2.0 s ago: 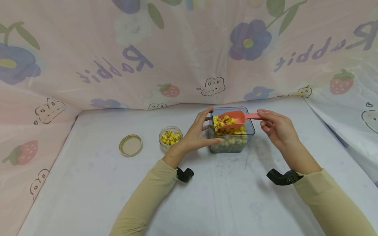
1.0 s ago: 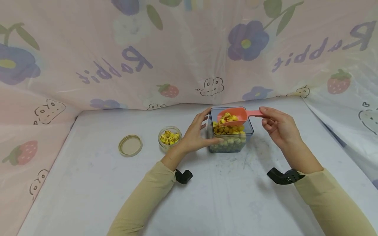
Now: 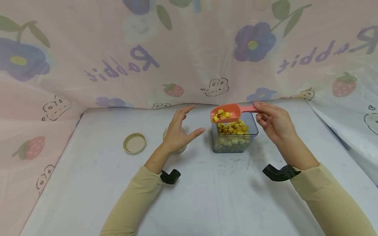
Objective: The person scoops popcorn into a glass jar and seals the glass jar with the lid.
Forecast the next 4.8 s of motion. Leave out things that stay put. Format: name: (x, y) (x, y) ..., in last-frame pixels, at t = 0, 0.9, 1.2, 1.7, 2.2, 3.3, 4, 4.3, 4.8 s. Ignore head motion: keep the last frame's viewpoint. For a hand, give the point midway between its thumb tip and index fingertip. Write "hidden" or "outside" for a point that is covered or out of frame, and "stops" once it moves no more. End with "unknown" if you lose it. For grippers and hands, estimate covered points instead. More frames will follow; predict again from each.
pink plastic scoop: (232, 112) (208, 111) (202, 112) (197, 116) (193, 118) (193, 122) (195, 119) (200, 116) (211, 114)
left hand: (200, 118) (183, 123) (181, 126) (179, 130) (177, 133) stops
right hand: (258, 104) (232, 99) (225, 100) (219, 104) (213, 107) (210, 109) (215, 106) (222, 104) (237, 103)

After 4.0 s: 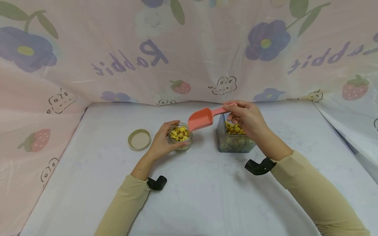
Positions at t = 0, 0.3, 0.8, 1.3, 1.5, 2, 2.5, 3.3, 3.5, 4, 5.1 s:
pink plastic scoop: (204, 117) (209, 115) (221, 113) (234, 111) (238, 110) (246, 112) (246, 117) (242, 124) (241, 124) (241, 125) (238, 126)
right hand: (225, 105) (232, 103) (248, 102) (262, 102) (267, 102) (275, 105) (273, 110) (264, 114) (261, 114) (264, 114) (270, 108)

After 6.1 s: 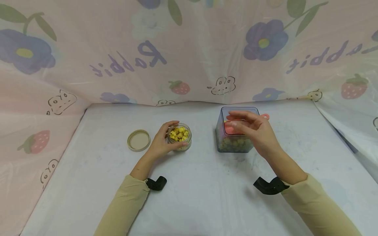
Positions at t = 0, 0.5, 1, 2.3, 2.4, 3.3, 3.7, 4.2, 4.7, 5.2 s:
right hand: (233, 119) (222, 123) (210, 128) (192, 136) (191, 136) (189, 133) stops

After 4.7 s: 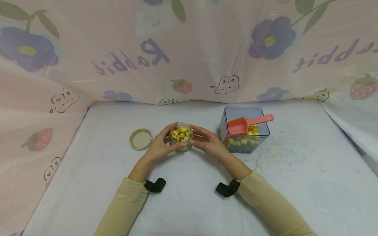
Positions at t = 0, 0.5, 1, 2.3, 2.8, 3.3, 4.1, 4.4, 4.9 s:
round beige jar lid: (141, 139) (141, 139) (141, 139) (140, 139) (140, 139) (142, 138) (154, 136) (157, 136) (158, 134)
left hand: (182, 134) (178, 134) (166, 133) (140, 137) (138, 139) (140, 139) (154, 137) (157, 136) (158, 134)

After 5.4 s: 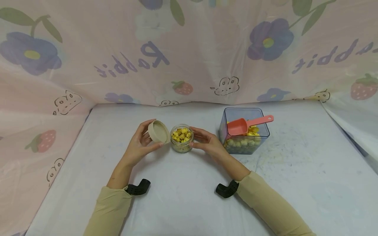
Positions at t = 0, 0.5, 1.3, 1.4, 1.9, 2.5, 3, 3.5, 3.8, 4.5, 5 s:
round beige jar lid: (159, 132) (165, 128) (174, 129) (175, 129) (178, 130) (179, 131) stops
left hand: (160, 133) (166, 131) (175, 130) (176, 130) (179, 131) (180, 132) (182, 133) (182, 134) (183, 134) (181, 133) (178, 137)

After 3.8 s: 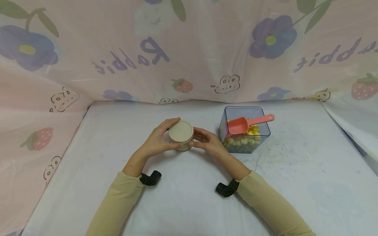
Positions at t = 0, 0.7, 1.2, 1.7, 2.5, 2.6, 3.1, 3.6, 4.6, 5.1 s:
right hand: (192, 136) (193, 135) (193, 133) (191, 132) (185, 129) (185, 129) (186, 130) (188, 131) (189, 130) (188, 133)

